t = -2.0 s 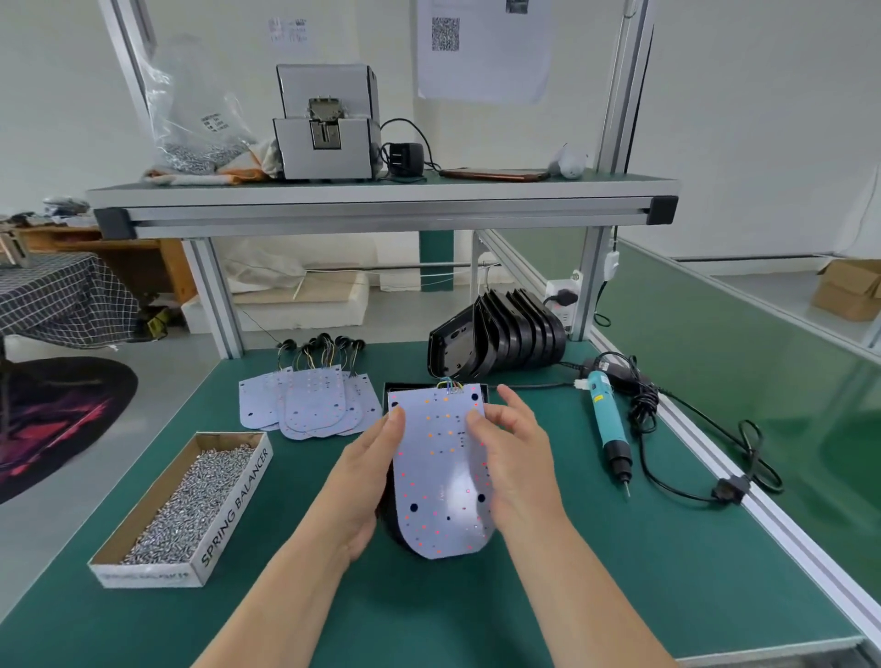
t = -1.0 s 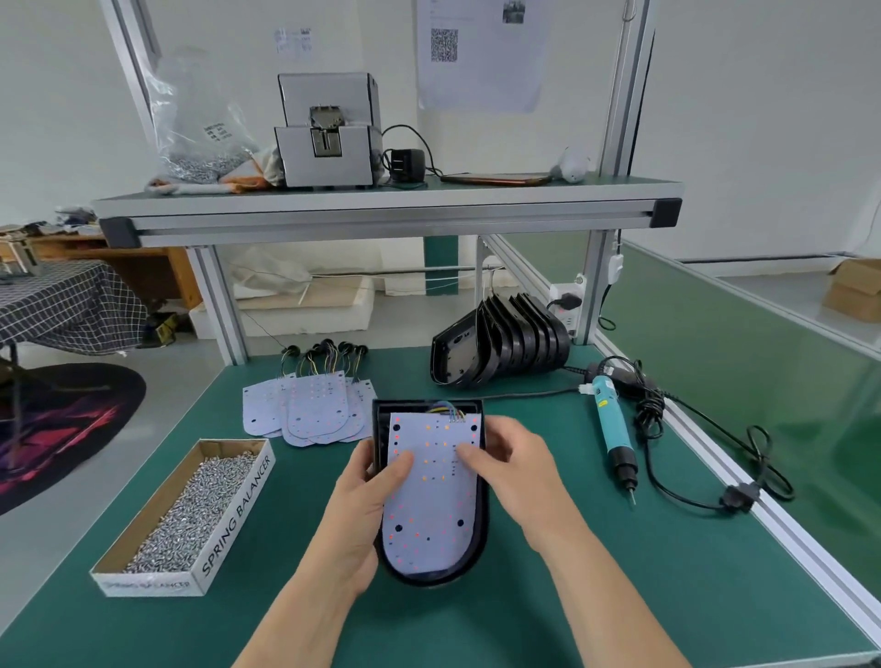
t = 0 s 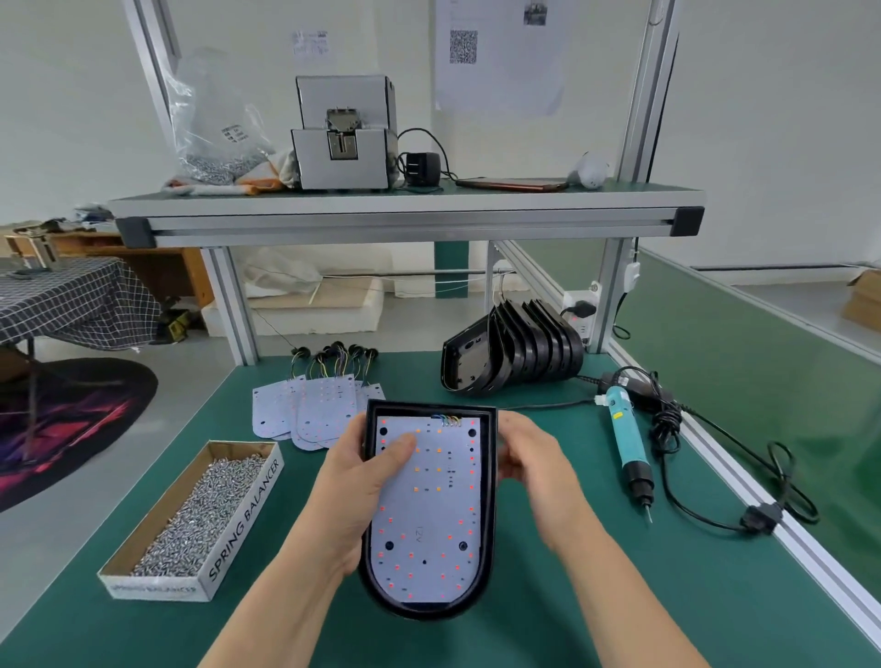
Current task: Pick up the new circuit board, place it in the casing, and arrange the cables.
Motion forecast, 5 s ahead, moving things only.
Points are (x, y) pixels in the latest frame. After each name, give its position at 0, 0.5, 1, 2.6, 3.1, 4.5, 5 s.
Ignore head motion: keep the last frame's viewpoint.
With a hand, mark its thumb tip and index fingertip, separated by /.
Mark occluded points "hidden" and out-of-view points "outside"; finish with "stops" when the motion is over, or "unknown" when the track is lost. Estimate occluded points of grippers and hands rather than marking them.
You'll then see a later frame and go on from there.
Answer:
black plastic casing: (428, 510) (438, 515) (424, 499) (374, 570) (390, 493) hidden hidden
black cable with white connector: (544, 406) (518, 407) (518, 407) (470, 445) (519, 447) (545, 449) (541, 468)
left hand: (415, 436)/(410, 420) (437, 443)/(429, 420) (401, 492)/(406, 462) (363, 520)/(366, 522) (400, 466)/(401, 453) unknown
right hand: (486, 424)/(467, 429) (465, 446)/(467, 444) (494, 465)/(447, 411) (356, 493)/(376, 508) (392, 451)/(401, 452) (452, 445)/(432, 443) (445, 465)/(422, 456)

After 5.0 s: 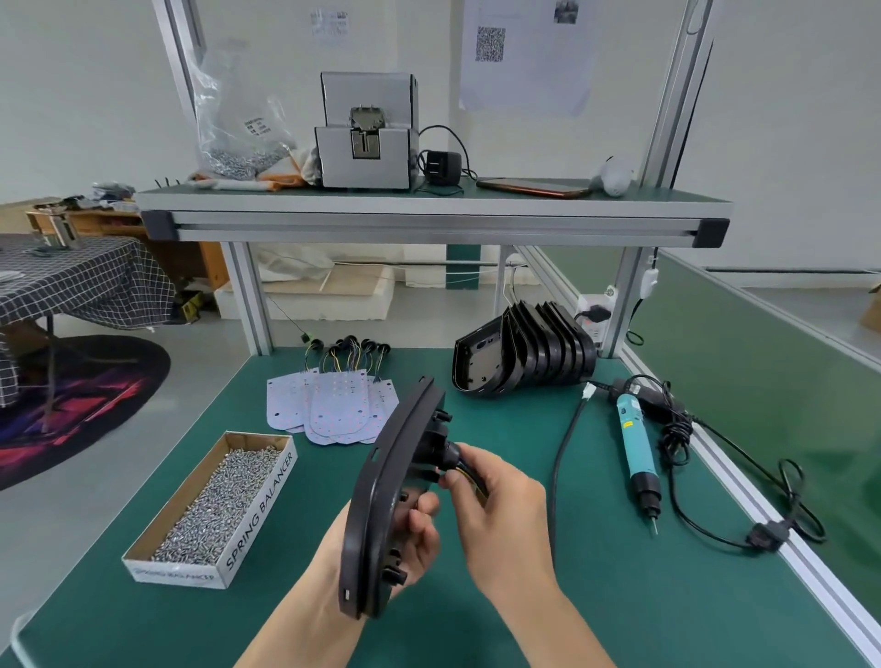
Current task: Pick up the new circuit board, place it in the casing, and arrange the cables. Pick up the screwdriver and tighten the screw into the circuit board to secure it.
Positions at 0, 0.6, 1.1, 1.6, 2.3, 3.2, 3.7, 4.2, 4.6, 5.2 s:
white LED circuit board: hidden (422, 537) (455, 505) (453, 507) (419, 501) (438, 518) (440, 516) (441, 516) (440, 518) (436, 494)
black plastic casing: hidden (431, 528) (455, 507) (453, 510) (417, 500) (441, 515) (442, 515) (443, 515) (443, 515) (436, 508)
black cable with white connector: (553, 482) (554, 473) (553, 467) (553, 467) (606, 522) (609, 539) stops
right hand: (457, 472)/(436, 464) (460, 487)/(450, 496) (480, 474)/(485, 468) (465, 437)/(460, 432) (523, 495)/(523, 495) (464, 511)/(465, 480) (465, 511)/(465, 481) (464, 512)/(465, 482) (465, 512)/(465, 481) (462, 508)/(454, 479)

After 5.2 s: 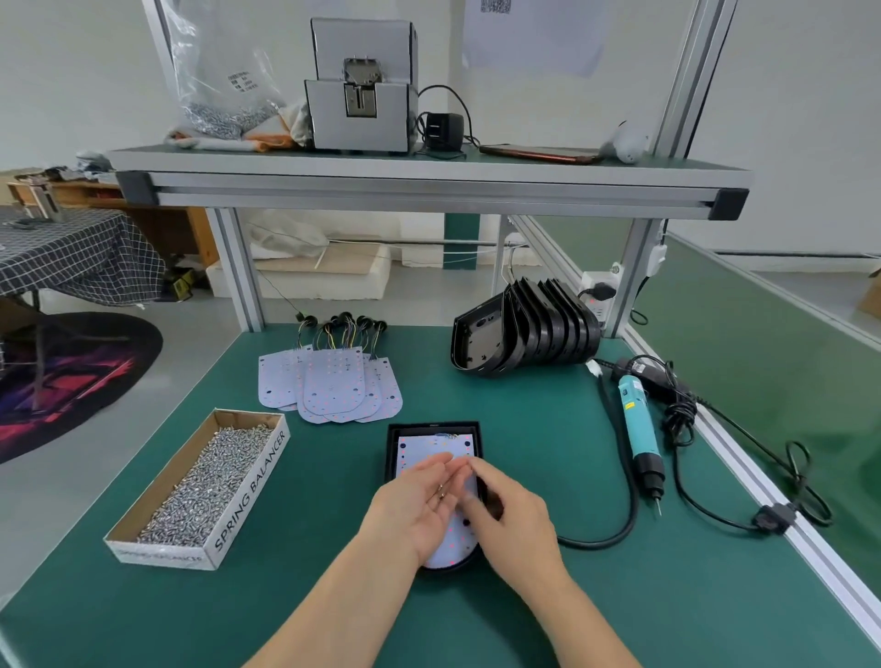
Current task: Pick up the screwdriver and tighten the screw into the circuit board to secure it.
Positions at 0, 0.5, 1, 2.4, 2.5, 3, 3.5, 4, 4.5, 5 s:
white LED circuit board: (435, 475) (438, 489) (438, 489) (438, 489) (438, 489) (438, 489) (438, 489) (442, 494) (457, 495) (457, 495)
black plastic casing: (435, 489) (436, 493) (436, 493) (436, 493) (436, 493) (436, 493) (436, 493) (441, 493) (458, 495) (458, 494)
teal electric screwdriver: (640, 431) (639, 428) (621, 405) (561, 375) (562, 374) (565, 389) (576, 377) (575, 354) (540, 354) (533, 359)
left hand: (450, 472)/(460, 463) (445, 472)/(450, 472) (452, 469)/(458, 467) (454, 464)/(462, 472) (454, 464)/(461, 472) (455, 470)/(462, 469) (447, 448)/(469, 462) (433, 468)/(387, 486) (447, 478)/(441, 471) (445, 476)/(439, 469)
right hand: (462, 489)/(454, 459) (627, 445)/(654, 432) (599, 373)/(587, 374) (529, 350)/(537, 361) (529, 350)/(536, 362) (536, 359)/(548, 375) (546, 349)/(559, 365) (544, 331)/(554, 343) (508, 338)/(519, 360) (501, 344)/(514, 368)

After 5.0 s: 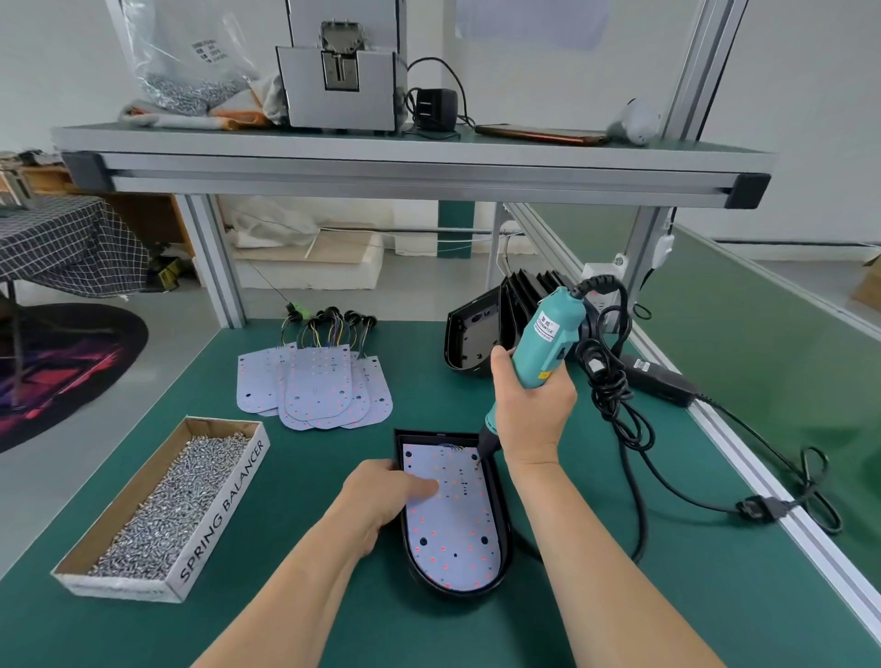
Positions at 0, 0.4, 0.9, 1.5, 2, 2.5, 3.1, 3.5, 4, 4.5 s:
white LED circuit board: (450, 515) (451, 514) (451, 516) (446, 542) (446, 542) (446, 542) (446, 542) (446, 542) (446, 542) (465, 537)
black plastic casing: (452, 512) (452, 513) (452, 513) (444, 535) (444, 535) (444, 535) (444, 535) (444, 535) (444, 535) (467, 533)
teal electric screwdriver: (534, 365) (539, 363) (534, 368) (631, 420) (634, 456) (632, 466) (643, 467) (653, 464) (659, 446) (573, 456)
small bunch of silver screws: hidden hidden hidden hidden (443, 517) (438, 529) (450, 536) (459, 522) hidden hidden
left hand: (438, 491)/(431, 481) (434, 488)/(428, 482) (436, 490)/(428, 483) (398, 461)/(382, 485) (405, 537)/(424, 518) (432, 546)/(442, 531) (446, 555)/(450, 544) (456, 538)/(456, 523) (374, 474)/(361, 521) (450, 521)/(426, 516)
right hand: (499, 347)/(513, 373) (506, 349)/(519, 372) (497, 350)/(510, 376) (597, 377)/(597, 384) (607, 395)/(616, 426) (601, 399)/(598, 432) (617, 407)/(620, 437) (627, 402)/(633, 418) (623, 388)/(626, 412) (524, 425)/(530, 452)

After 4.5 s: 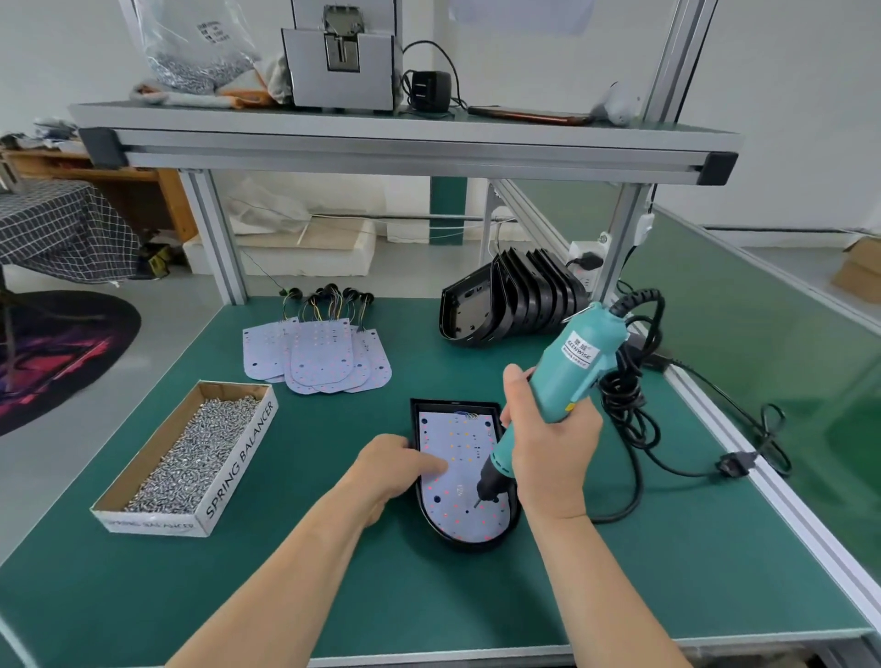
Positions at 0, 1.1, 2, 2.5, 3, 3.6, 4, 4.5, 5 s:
teal electric screwdriver: (555, 394) (519, 395) (616, 412) (598, 417) (595, 416) (604, 411) (600, 415) (604, 415) (619, 409)
small bunch of silver screws: hidden hidden hidden hidden hidden (442, 477) (446, 482) (460, 471) (462, 465)
left hand: (448, 466)/(425, 466) (445, 467)/(423, 466) (363, 476)/(368, 450) (364, 457)/(372, 462) (382, 477)/(392, 465) (436, 495)/(441, 483) (444, 499)/(447, 479) (450, 480)/(453, 472) (450, 475)/(451, 467)
right hand: (513, 367)/(518, 393) (479, 381)/(501, 417) (606, 362)/(603, 390) (592, 368)/(590, 390) (585, 365)/(582, 390) (602, 360)/(594, 385) (595, 362)/(589, 389) (606, 363)/(594, 386) (618, 357)/(607, 381)

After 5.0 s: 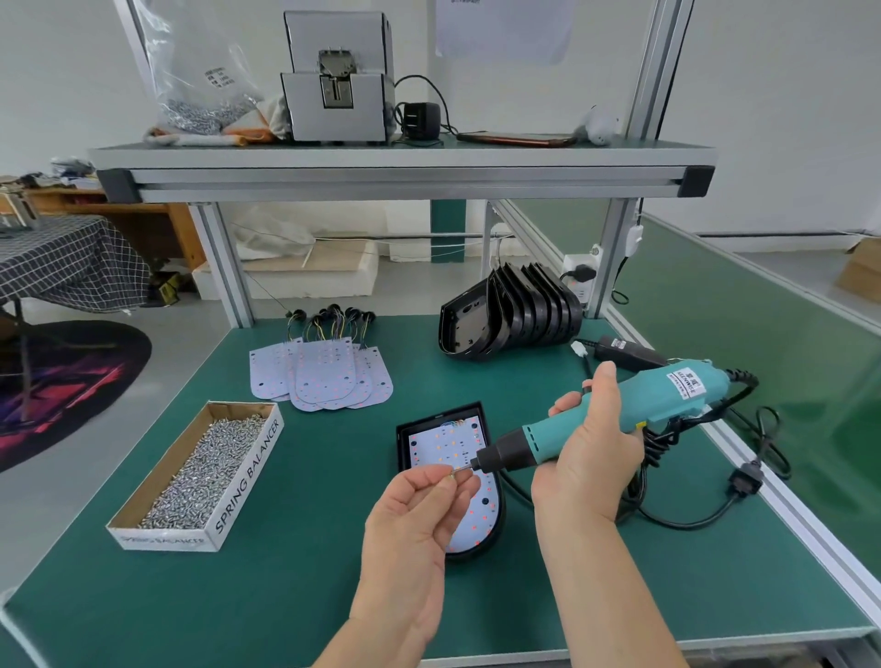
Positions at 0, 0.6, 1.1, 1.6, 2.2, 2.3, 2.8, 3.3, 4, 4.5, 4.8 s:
white LED circuit board: (454, 483) (454, 483) (454, 483) (454, 483) (463, 487) (472, 488) (468, 494) (467, 494) (461, 477) (411, 456) (408, 456)
black plastic casing: (452, 481) (452, 481) (452, 481) (452, 481) (463, 485) (472, 486) (467, 492) (467, 491) (460, 475) (408, 453) (405, 453)
teal electric screwdriver: (606, 413) (607, 415) (604, 421) (598, 405) (571, 354) (553, 341) (481, 339) (472, 337) (593, 336) (636, 419) (617, 416)
left hand: (447, 483)/(448, 475) (451, 488)/(454, 479) (456, 484)/(471, 476) (444, 479)/(437, 452) (445, 462)/(413, 467) (455, 461)/(436, 469) (452, 458)/(447, 459) (452, 455)/(445, 458) (442, 454)/(434, 454) (382, 444)/(380, 438) (380, 444)/(379, 439)
right hand: (602, 363)/(594, 386) (606, 366)/(595, 388) (601, 372)/(593, 394) (595, 357)/(591, 379) (555, 315)/(557, 337) (532, 306)/(538, 330) (454, 319)/(464, 345) (440, 321)/(452, 350) (568, 301)/(576, 322) (616, 412)/(647, 408) (596, 410)/(638, 385)

